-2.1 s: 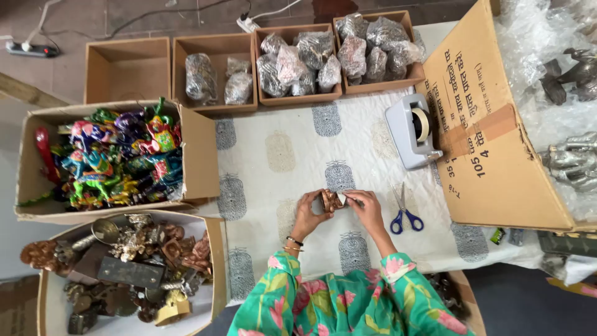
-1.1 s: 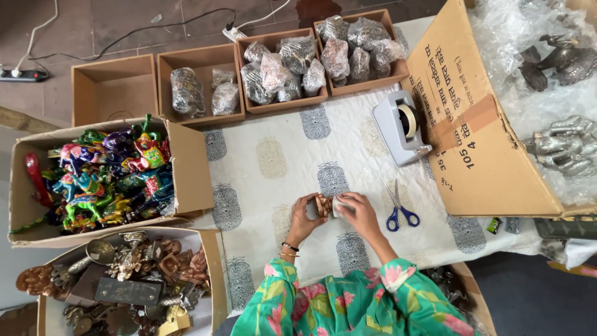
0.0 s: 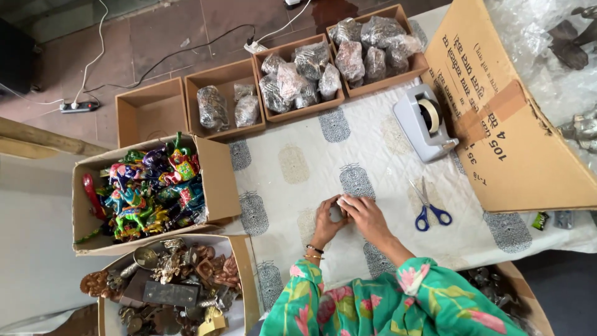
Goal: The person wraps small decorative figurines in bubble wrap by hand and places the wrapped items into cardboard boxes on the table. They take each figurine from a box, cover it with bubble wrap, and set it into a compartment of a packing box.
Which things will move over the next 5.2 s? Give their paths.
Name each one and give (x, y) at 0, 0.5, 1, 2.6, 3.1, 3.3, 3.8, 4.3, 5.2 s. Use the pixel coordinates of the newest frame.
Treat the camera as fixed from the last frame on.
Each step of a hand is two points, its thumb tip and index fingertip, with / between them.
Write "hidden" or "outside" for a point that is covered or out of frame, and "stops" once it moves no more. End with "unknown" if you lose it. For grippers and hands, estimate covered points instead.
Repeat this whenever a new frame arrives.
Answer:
small copper-colored figurine: (340, 210) (344, 207) (345, 205) (352, 199) stops
small white wiping cloth: (340, 202) (342, 200) (356, 203) (356, 202) (359, 201) (361, 203) (365, 204) (346, 204) (359, 198)
left hand: (351, 220)/(338, 195) (351, 220)/(337, 193) (351, 220)/(337, 193) outside unknown
right hand: (355, 215)/(342, 200) (358, 214)/(349, 201) (364, 211)/(360, 204) (357, 209)/(356, 205) (358, 208)/(358, 205) (361, 208)/(360, 205) (368, 209)/(364, 205) (360, 209)/(351, 200) (369, 203)/(360, 194)

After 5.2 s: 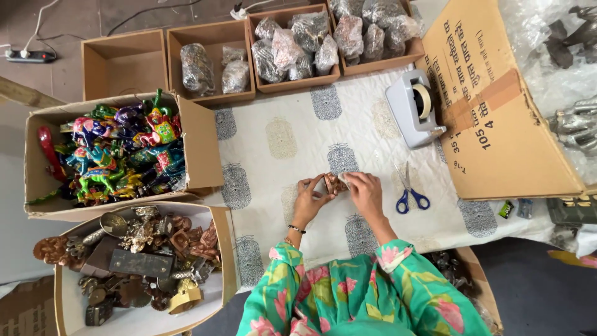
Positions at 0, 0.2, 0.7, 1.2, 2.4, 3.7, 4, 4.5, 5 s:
small white wiping cloth: (343, 178) (336, 179) (345, 189) (346, 190) (347, 178) (340, 186) (346, 196) (348, 194) (342, 191)
right hand: (353, 183)/(345, 174) (348, 186)/(338, 176) (351, 200)/(342, 191) (352, 201)/(343, 192) (352, 180)/(348, 174) (347, 197)/(344, 186) (350, 202)/(345, 200) (354, 198)/(350, 196) (347, 202)/(340, 195)

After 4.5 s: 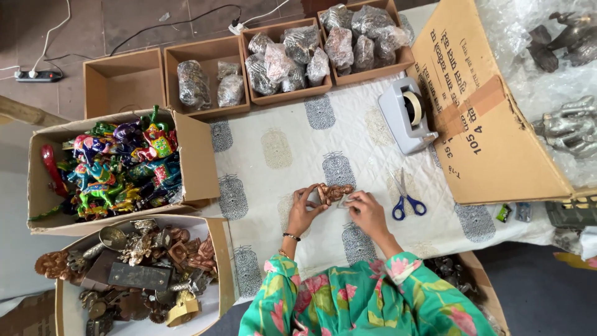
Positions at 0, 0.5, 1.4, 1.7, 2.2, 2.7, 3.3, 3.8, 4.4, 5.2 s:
small white wiping cloth: (345, 203) (339, 199) (332, 188) (343, 204) (343, 194) (356, 189) (360, 190) (336, 183) (350, 188) (344, 188)
left hand: (327, 209)/(317, 186) (327, 210)/(317, 186) (327, 208)/(316, 185) (327, 209)/(316, 186) (326, 212)/(316, 187) (330, 202)/(315, 190) (318, 199)/(321, 187) (332, 203)/(321, 179) stops
right hand: (351, 206)/(347, 204) (344, 210)/(337, 203) (339, 196)/(335, 185) (348, 211)/(342, 205) (353, 195)/(347, 189) (363, 193)/(357, 185) (366, 192)/(361, 184) (345, 186)/(347, 177) (352, 198)/(349, 190) (353, 193)/(346, 187)

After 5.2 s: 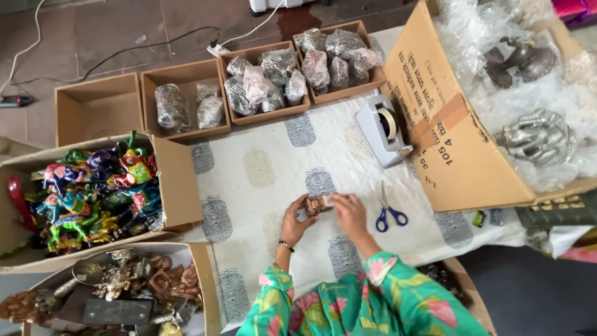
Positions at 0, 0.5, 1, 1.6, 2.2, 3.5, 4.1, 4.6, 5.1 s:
small white wiping cloth: (328, 201) (328, 199) (335, 201) (345, 189) (346, 194) (350, 192) (323, 215) (320, 203) (323, 204)
right hand: (338, 206)/(330, 200) (336, 204)/(327, 199) (340, 212)/(333, 206) (346, 199)/(339, 189) (354, 199)/(345, 190) (352, 194)/(346, 183) (332, 225)/(324, 216) (330, 210)/(319, 200) (332, 218)/(323, 207)

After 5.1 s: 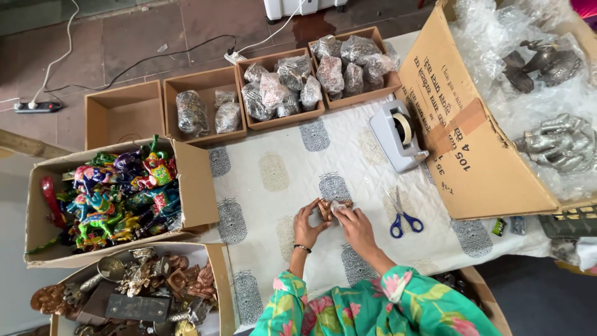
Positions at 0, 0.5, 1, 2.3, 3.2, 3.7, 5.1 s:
small white wiping cloth: (337, 207) (343, 203) (342, 207) (351, 205) (341, 202) (337, 215) (343, 203)
right hand: (346, 222)/(337, 210) (347, 206)/(343, 197) (346, 209)/(342, 199) (352, 208)/(346, 198) (339, 201)/(335, 197) (349, 222)/(338, 212) (351, 213)/(343, 203)

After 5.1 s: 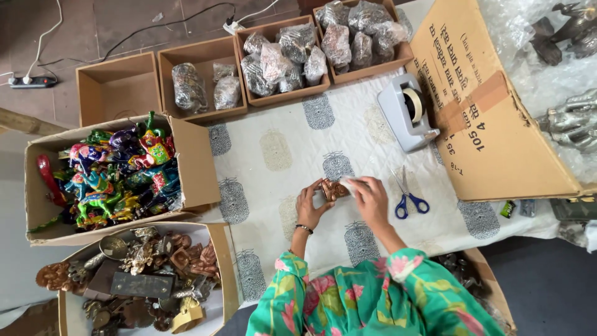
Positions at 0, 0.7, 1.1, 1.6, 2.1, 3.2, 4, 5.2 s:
left hand: (334, 205)/(321, 179) (334, 205)/(319, 179) (334, 207)/(318, 181) (332, 207)/(318, 181) (333, 206)/(321, 179) (334, 206)/(321, 194) (331, 211)/(335, 183) (331, 209)/(321, 183)
right hand: (354, 193)/(347, 183) (345, 202)/(339, 194) (357, 191)/(351, 179) (360, 202)/(350, 189) (352, 192)/(347, 180) (355, 195)/(354, 184) (342, 190)/(338, 179) (355, 193)/(342, 180)

